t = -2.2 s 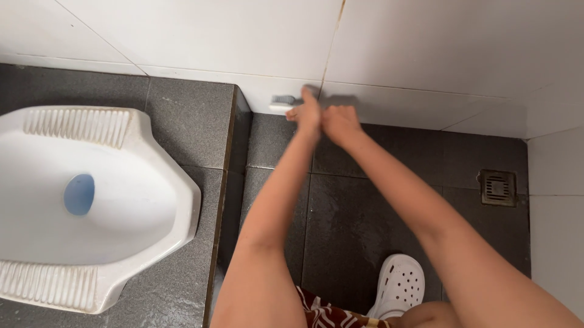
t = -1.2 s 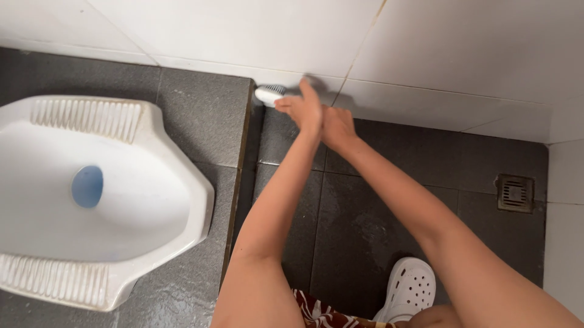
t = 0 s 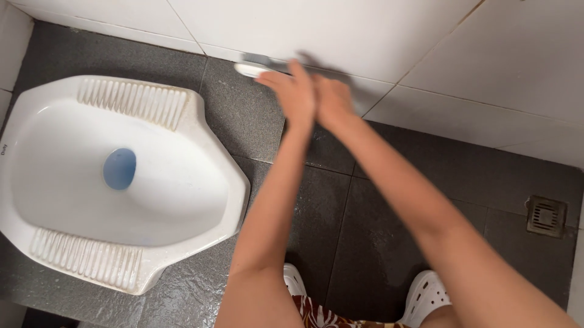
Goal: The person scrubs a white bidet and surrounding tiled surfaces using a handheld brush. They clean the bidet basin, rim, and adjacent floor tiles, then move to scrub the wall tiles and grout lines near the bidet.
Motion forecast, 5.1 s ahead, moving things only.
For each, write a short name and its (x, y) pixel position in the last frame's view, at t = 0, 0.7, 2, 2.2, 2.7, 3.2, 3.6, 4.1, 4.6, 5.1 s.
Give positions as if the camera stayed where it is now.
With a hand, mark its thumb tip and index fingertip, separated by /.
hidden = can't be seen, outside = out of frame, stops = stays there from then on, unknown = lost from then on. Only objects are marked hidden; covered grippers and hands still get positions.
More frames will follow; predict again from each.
white scrub brush with grey bristles: (265, 73) (441, 104) outside outside outside outside outside outside outside outside
left hand: (290, 62)/(260, 76) (502, 113)/(437, 109) outside outside outside outside outside outside outside outside
right hand: (306, 91)/(309, 91) (477, 131)/(485, 127) outside outside outside outside outside outside outside outside

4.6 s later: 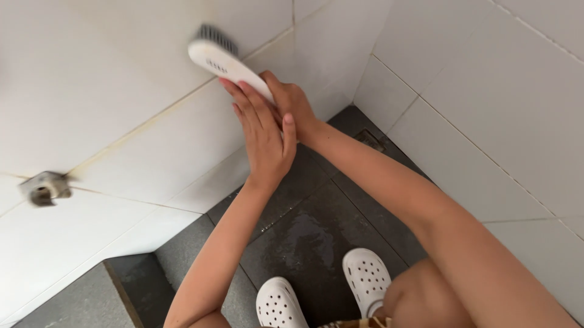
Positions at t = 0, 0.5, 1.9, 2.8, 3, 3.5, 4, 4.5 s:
white scrub brush with grey bristles: (234, 69) (281, 60) (282, 149) (232, 190) (217, 200) (216, 202) (213, 208) (216, 236)
left hand: (287, 113)/(241, 84) (314, 107)/(281, 75) (294, 160)/(286, 157) (264, 203)/(243, 193) (242, 215)/(221, 203) (240, 222)/(217, 206) (233, 221)/(225, 206) (232, 242)/(224, 227)
right hand: (248, 101)/(260, 92) (272, 118)/(277, 111) (278, 161)/(280, 161) (241, 190)/(241, 189) (224, 199)/(229, 197) (223, 202)/(233, 195) (229, 209)/(232, 205) (230, 232)/(236, 227)

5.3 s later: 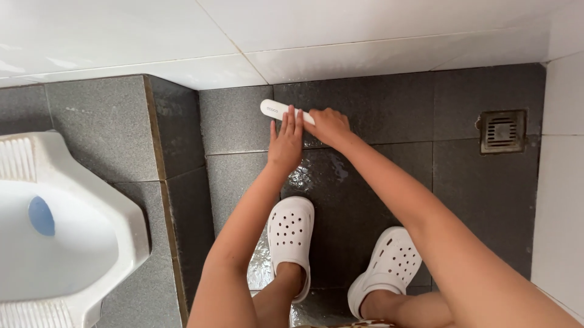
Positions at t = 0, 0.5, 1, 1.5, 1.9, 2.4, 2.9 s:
white scrub brush with grey bristles: (286, 112) (291, 143) (297, 104) (286, 65) (385, 67) (383, 29) (397, 86)
left hand: (293, 143)/(299, 111) (303, 167)/(305, 136) (319, 147)/(313, 107) (328, 114)/(313, 76) (398, 133)/(412, 80) (398, 118)/(412, 56) (393, 160)/(397, 111)
right hand: (302, 123)/(314, 124) (308, 146)/(318, 142) (321, 116)/(326, 109) (320, 83)/(328, 71) (421, 79)/(444, 73) (436, 58)/(464, 39) (424, 103)/(431, 94)

